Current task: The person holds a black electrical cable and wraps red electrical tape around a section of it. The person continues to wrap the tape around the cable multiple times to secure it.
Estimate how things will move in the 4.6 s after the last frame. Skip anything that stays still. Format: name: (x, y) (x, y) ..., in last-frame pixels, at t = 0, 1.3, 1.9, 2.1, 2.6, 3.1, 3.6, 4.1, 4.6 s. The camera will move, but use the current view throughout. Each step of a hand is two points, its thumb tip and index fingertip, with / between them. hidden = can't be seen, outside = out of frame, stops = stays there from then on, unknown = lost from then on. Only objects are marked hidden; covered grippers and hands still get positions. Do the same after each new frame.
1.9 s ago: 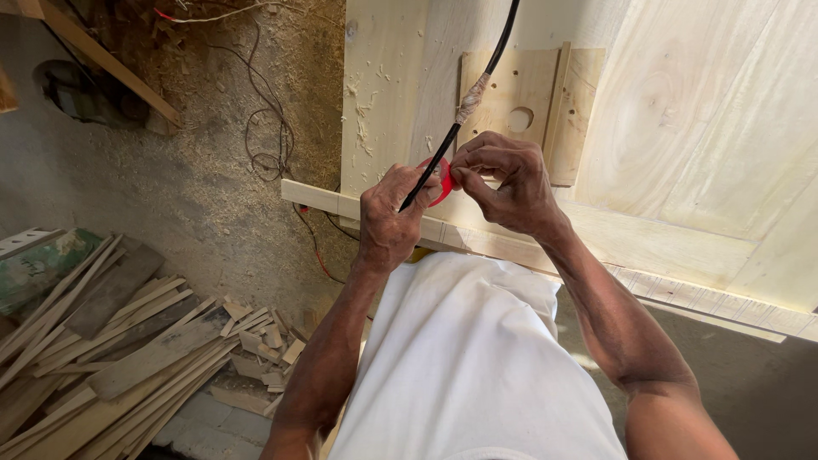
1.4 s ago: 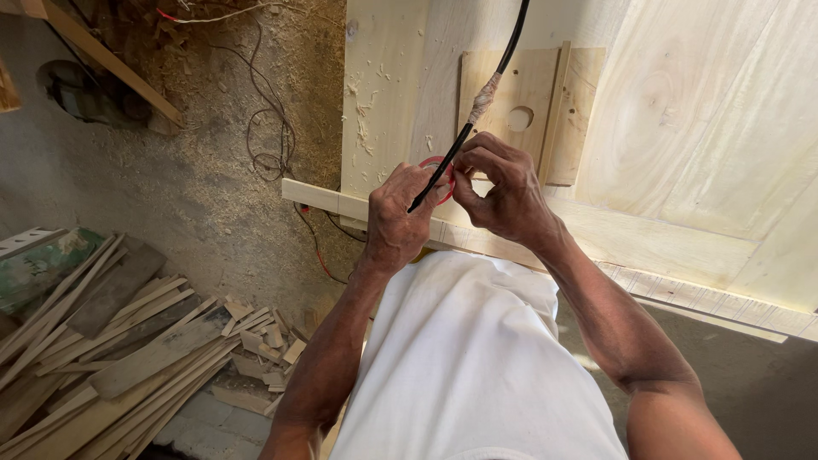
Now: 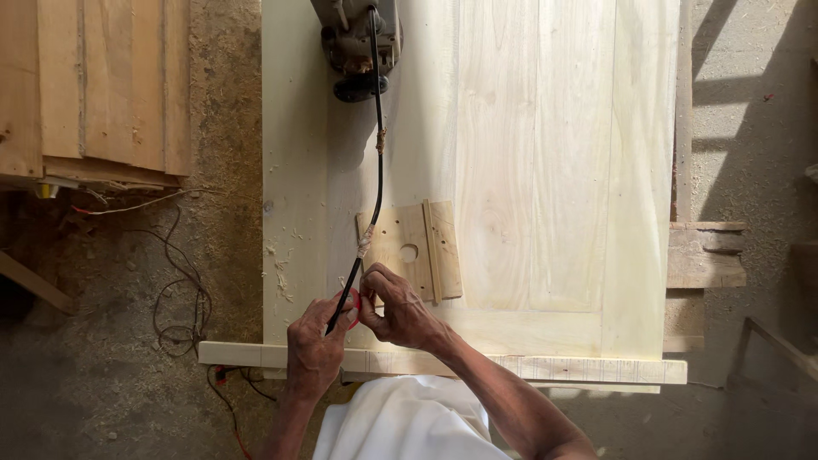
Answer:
black electrical cable: (366, 240) (358, 248) (359, 252) (362, 253) (364, 255) (351, 255) stops
left hand: (352, 312)/(350, 298) (345, 319)/(343, 305) (346, 322)/(345, 312) (348, 323)/(346, 310) (349, 325)/(348, 317) stops
right hand: (360, 300)/(368, 296) (359, 311)/(354, 307) (362, 314)/(357, 310) (361, 314)/(356, 312) (359, 316)/(357, 312) (364, 313)/(357, 309) (358, 313)/(362, 310) (364, 314)/(368, 310) (369, 307)/(373, 308)

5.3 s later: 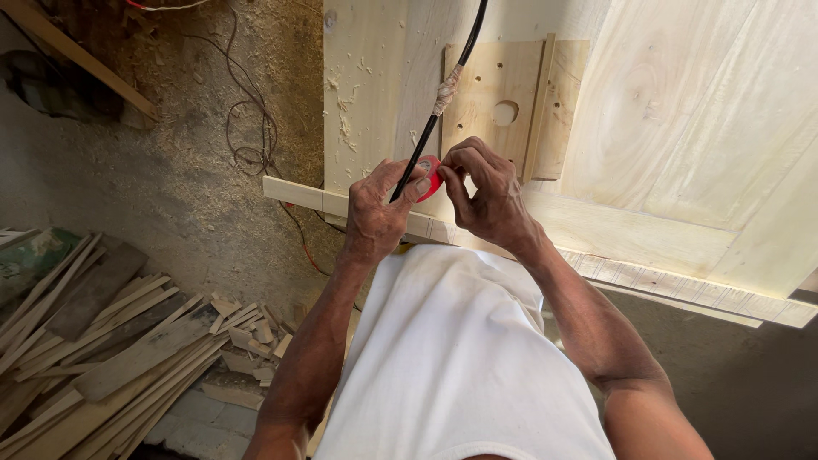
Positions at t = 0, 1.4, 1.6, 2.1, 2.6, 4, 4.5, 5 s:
red electrical tape roll: (428, 178) (441, 125) (439, 136) (435, 150) (492, 126) (383, 63) (397, 78) (413, 100)
black electrical cable: (447, 91) (412, 65) (428, 73) (419, 68) (389, 54) outside (437, 68) (409, 66)
left hand: (428, 181)/(423, 170) (418, 138)/(413, 126) (432, 146)/(423, 127) (414, 132)/(410, 117) (401, 121)/(400, 112) (417, 103)/(419, 86) (421, 111)/(419, 93) (392, 90)/(394, 84)
right hand: (443, 168)/(451, 168) (438, 144)/(462, 110) (437, 150)/(455, 125) (429, 169)/(437, 140) (482, 139)/(484, 119) (386, 94)/(376, 35) (438, 40)/(431, 28) (414, 119)/(423, 66)

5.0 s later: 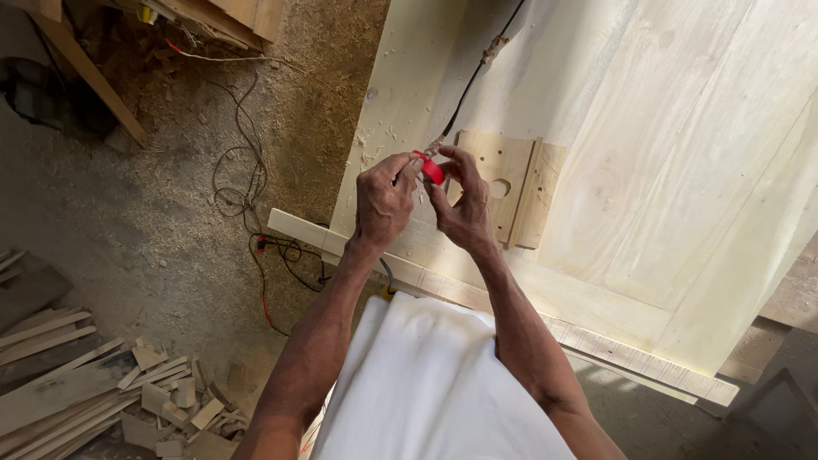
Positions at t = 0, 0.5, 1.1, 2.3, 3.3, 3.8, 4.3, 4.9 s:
red electrical tape roll: (432, 171) (422, 127) (399, 122) (424, 121) (410, 120) (452, 152) (429, 133) (415, 133)
black electrical cable: (435, 146) (479, 82) (428, 135) (476, 79) (436, 132) (428, 137) (436, 142) (431, 132)
left hand: (418, 160)/(419, 156) (426, 165)/(429, 157) (420, 152)/(418, 144) (411, 148)/(411, 137) (422, 143)/(418, 169) (426, 145)/(419, 161) (432, 156)/(428, 152) (415, 139)/(406, 169)
right hand: (429, 186)/(444, 148) (420, 141)/(419, 114) (461, 109)/(454, 94) (417, 132)/(416, 97) (438, 144)/(442, 108) (459, 161)/(465, 154) (423, 91)/(416, 94) (429, 144)/(429, 132)

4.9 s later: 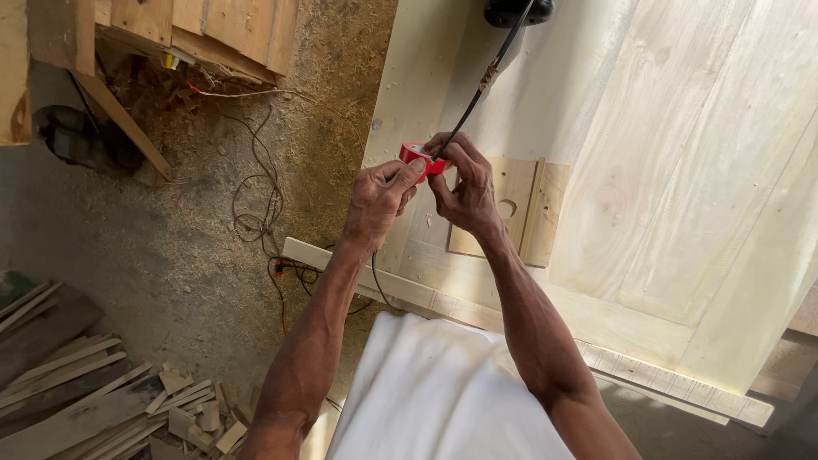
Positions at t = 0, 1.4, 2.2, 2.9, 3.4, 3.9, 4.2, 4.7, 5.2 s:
red electrical tape roll: (419, 158) (437, 170) (415, 175) (423, 185) (429, 193) (385, 136) (387, 148) (391, 169) (423, 183)
black electrical cable: (435, 157) (434, 161) (459, 128) (448, 113) (422, 171) (411, 175) (430, 133) (411, 154) (423, 161)
left hand: (420, 164)/(413, 193) (431, 176)/(430, 163) (419, 179)/(421, 177) (420, 175)/(410, 158) (411, 180)/(416, 171) (409, 180)/(405, 174) (416, 185)/(403, 162) (406, 162)/(405, 156) (408, 176)/(409, 169)
right hand: (433, 168)/(432, 157) (454, 118)/(453, 111) (413, 188)/(422, 175) (354, 140)/(369, 140) (419, 199)/(423, 176) (365, 144)/(372, 140) (355, 185)/(369, 177) (415, 179)/(416, 152) (409, 190)/(417, 182)

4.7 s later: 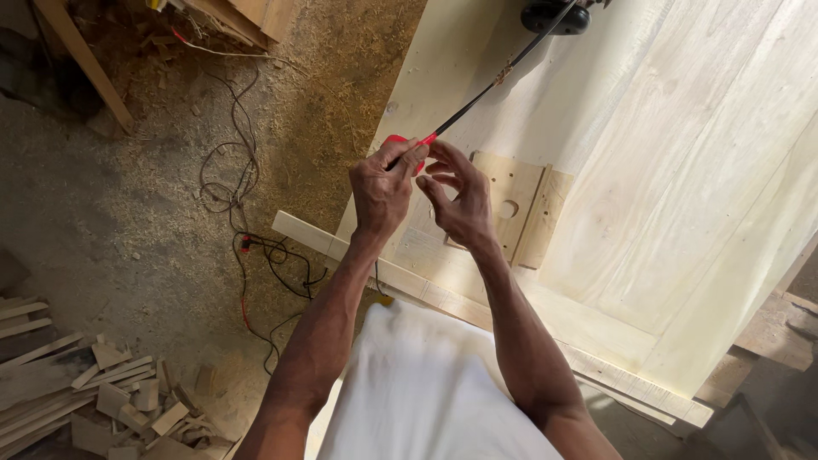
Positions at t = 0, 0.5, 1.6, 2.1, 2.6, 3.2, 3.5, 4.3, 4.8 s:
red electrical tape roll: (404, 152) (440, 171) (423, 174) (422, 180) (414, 171) (405, 162) (415, 179) hidden hidden
black electrical cable: (427, 141) (438, 149) (428, 147) (458, 132) (417, 171) (424, 147) (422, 154) (473, 109) (438, 145)
left hand: (421, 148)/(418, 142) (420, 162)/(421, 156) (415, 155)/(417, 153) (418, 171)/(424, 170) (429, 175)/(414, 146) (411, 150)/(410, 147) (403, 160)/(409, 161) (428, 159)/(437, 159) (437, 162)/(426, 127)
right hand: (428, 166)/(434, 139) (423, 176)/(433, 169) (416, 180)/(425, 160) (407, 184)/(422, 180) (349, 167)/(384, 168) (408, 170)/(417, 143) (406, 186)/(414, 164) (390, 134)/(404, 130) (384, 99)/(394, 116)

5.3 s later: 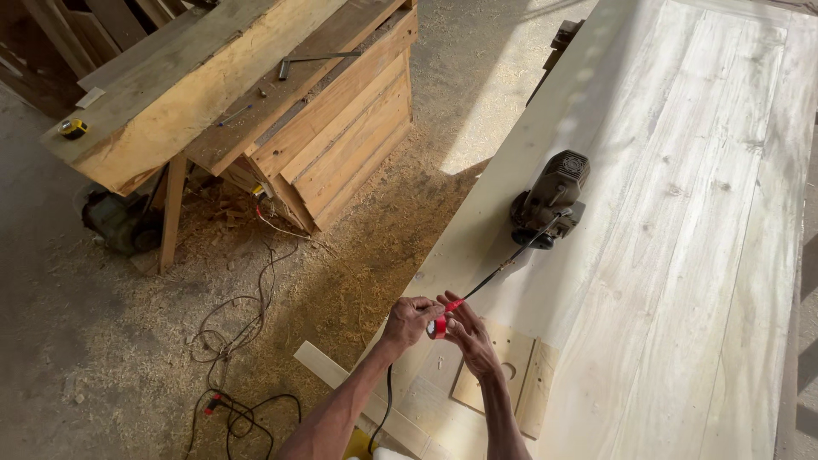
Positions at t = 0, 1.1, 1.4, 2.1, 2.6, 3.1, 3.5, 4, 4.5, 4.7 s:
red electrical tape roll: (438, 327) (453, 339) (419, 386) (481, 380) (480, 352) (466, 351) (506, 321) (496, 279) stops
black electrical cable: (454, 304) (462, 309) (440, 292) (467, 302) (465, 313) (445, 302) (446, 304) (461, 291) (447, 297) (445, 297)
left hand: (445, 303)/(447, 305) (478, 316)/(464, 318) (465, 297)/(456, 300) (464, 308)/(475, 293) (473, 342)/(466, 343) (449, 327)/(441, 330) (459, 290)/(459, 273) (481, 273)/(479, 268) (477, 259)/(482, 269) (477, 260)/(482, 267)
right hand: (450, 317)/(447, 294) (444, 333)/(446, 337) (431, 377)/(430, 370) (470, 387)/(490, 364) (460, 355)/(481, 347) (459, 361)/(468, 341) (506, 325)/(505, 319) (504, 287)/(494, 288) (501, 282)/(491, 281) (499, 282)/(488, 280)

